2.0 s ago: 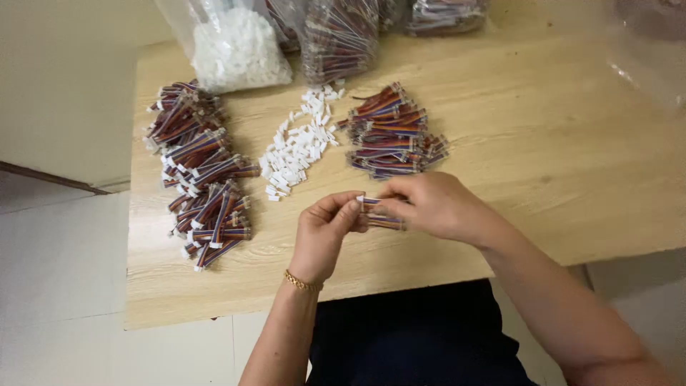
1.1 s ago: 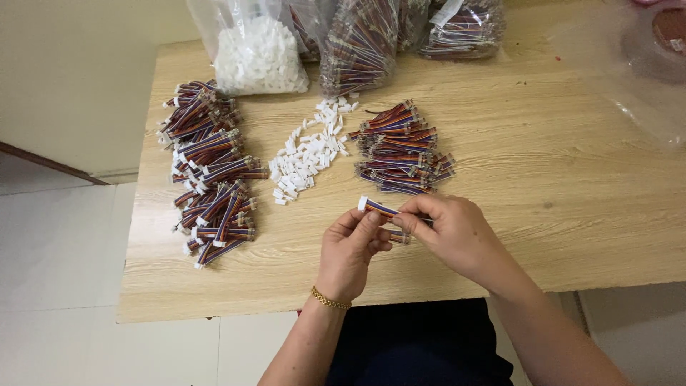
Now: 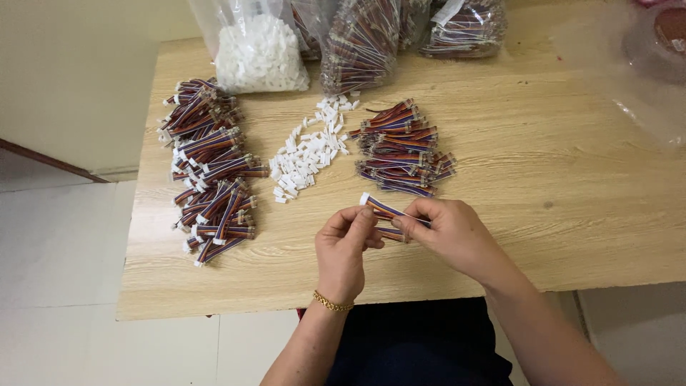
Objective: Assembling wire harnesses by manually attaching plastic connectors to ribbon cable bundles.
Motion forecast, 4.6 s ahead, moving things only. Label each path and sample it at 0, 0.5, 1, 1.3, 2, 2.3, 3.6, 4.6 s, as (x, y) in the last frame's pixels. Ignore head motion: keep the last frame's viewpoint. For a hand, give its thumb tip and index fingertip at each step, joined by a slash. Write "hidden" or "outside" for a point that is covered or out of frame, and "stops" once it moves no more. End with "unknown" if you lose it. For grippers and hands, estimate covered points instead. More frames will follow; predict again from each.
multicolor ribbon cable with white connector: (386, 209) (382, 208) (387, 212) (382, 213) (383, 219) (385, 219) (384, 225) (386, 226)
left hand: (369, 211)/(371, 212) (374, 215)/(376, 213) (378, 222)/(381, 219) (371, 219)/(375, 219) (366, 211)/(371, 206) (364, 215)/(372, 211) (366, 221)/(374, 221) (367, 221)/(375, 220)
right hand: (401, 225)/(403, 229) (385, 211)/(383, 212) (393, 214)/(399, 220) (386, 216)/(393, 224) (386, 236)/(392, 242) (389, 232)/(400, 239) stops

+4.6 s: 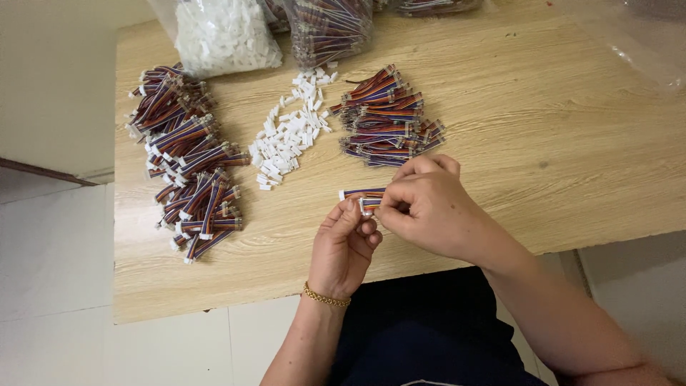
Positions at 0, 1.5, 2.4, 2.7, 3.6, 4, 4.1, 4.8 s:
multicolor ribbon cable with white connector: (374, 205) (371, 207) (377, 203) (378, 204) (394, 207) (376, 194) (375, 195) (377, 207)
left hand: (354, 200)/(363, 199) (355, 200)/(362, 195) (360, 201)/(364, 195) (361, 202)/(365, 195) (373, 203)/(376, 196) (339, 191)/(335, 183) (340, 194)/(339, 189) (374, 226)/(368, 206)
right hand: (380, 209)/(393, 219) (377, 210)/(389, 216) (383, 206)/(395, 213) (382, 206)/(395, 216) (390, 213)/(396, 214) (451, 172)/(445, 166) (436, 180)/(434, 171) (416, 133)/(414, 127)

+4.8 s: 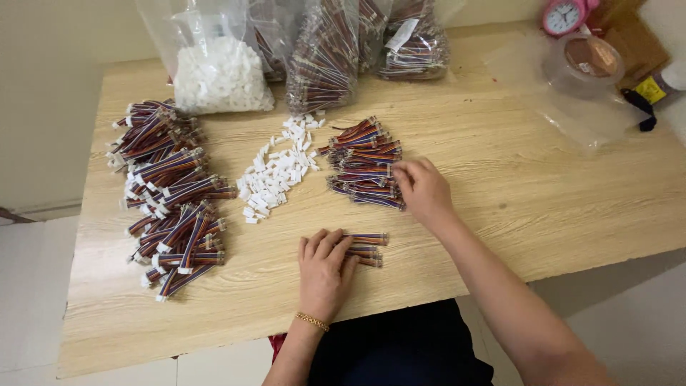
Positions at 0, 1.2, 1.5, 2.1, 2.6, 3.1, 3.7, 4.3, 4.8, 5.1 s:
multicolor ribbon cable: (370, 172) (374, 182) (392, 227) (388, 239) (389, 247) (394, 247) (384, 247) (378, 253) (376, 260) (370, 259)
left hand: (357, 259)/(352, 240) (348, 246)/(344, 225) (376, 244)/(376, 224) (385, 249)/(390, 252) (383, 252)/(387, 256) (379, 258)/(382, 263) (382, 249)/(384, 249) (370, 255)/(373, 258) (373, 262)/(371, 264) (367, 260)/(366, 262)
right hand: (395, 174)/(393, 168) (395, 181)/(388, 173) (401, 221)/(396, 194) (397, 232)/(389, 218) (397, 234)/(389, 221) (408, 230)/(402, 215) (387, 245)/(392, 244) (381, 252)/(384, 253) (378, 260)/(383, 262) (372, 258)/(377, 260)

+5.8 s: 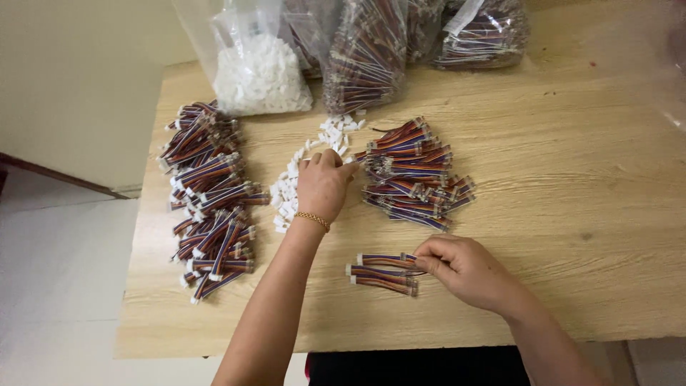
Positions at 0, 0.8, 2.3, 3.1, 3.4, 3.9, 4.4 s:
multicolor ribbon cable: (414, 259) (410, 282) (410, 297) stops
small white plastic connector: hidden (378, 269) hidden (387, 288) stops
left hand: (351, 178)/(356, 170) (373, 269)/(376, 255) (385, 287)/(394, 295) (378, 283)/(388, 270) stops
right hand: (418, 259)/(419, 268) (410, 286)/(412, 293) (405, 304)/(405, 308) (411, 298)/(413, 306) stops

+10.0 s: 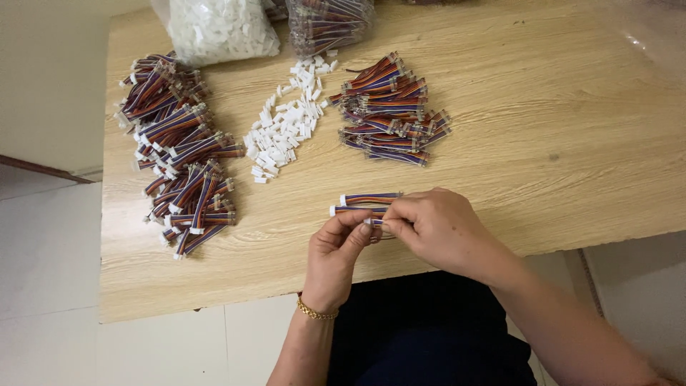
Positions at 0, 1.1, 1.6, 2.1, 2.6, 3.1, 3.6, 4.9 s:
multicolor ribbon cable: (381, 222) (380, 222) (380, 218) (379, 224) (386, 194) (383, 198) (378, 195) (381, 210)
small white plastic connector: (368, 221) (369, 221) (370, 218) (373, 224) (354, 193) (350, 196) (352, 192) (365, 211)
left hand: (369, 226)/(369, 211) (371, 225)/(372, 216) (370, 222)/(373, 212) (372, 222)/(376, 216) (339, 197)/(353, 193) (353, 207)/(357, 207) (353, 204)/(356, 205) (362, 210)/(370, 200)
right hand: (389, 222)/(404, 232) (388, 221)/(400, 230) (389, 216)/(399, 222) (374, 225)/(387, 227) (409, 194)/(408, 195) (409, 200)/(409, 203) (400, 188)/(393, 177) (386, 219)/(399, 222)

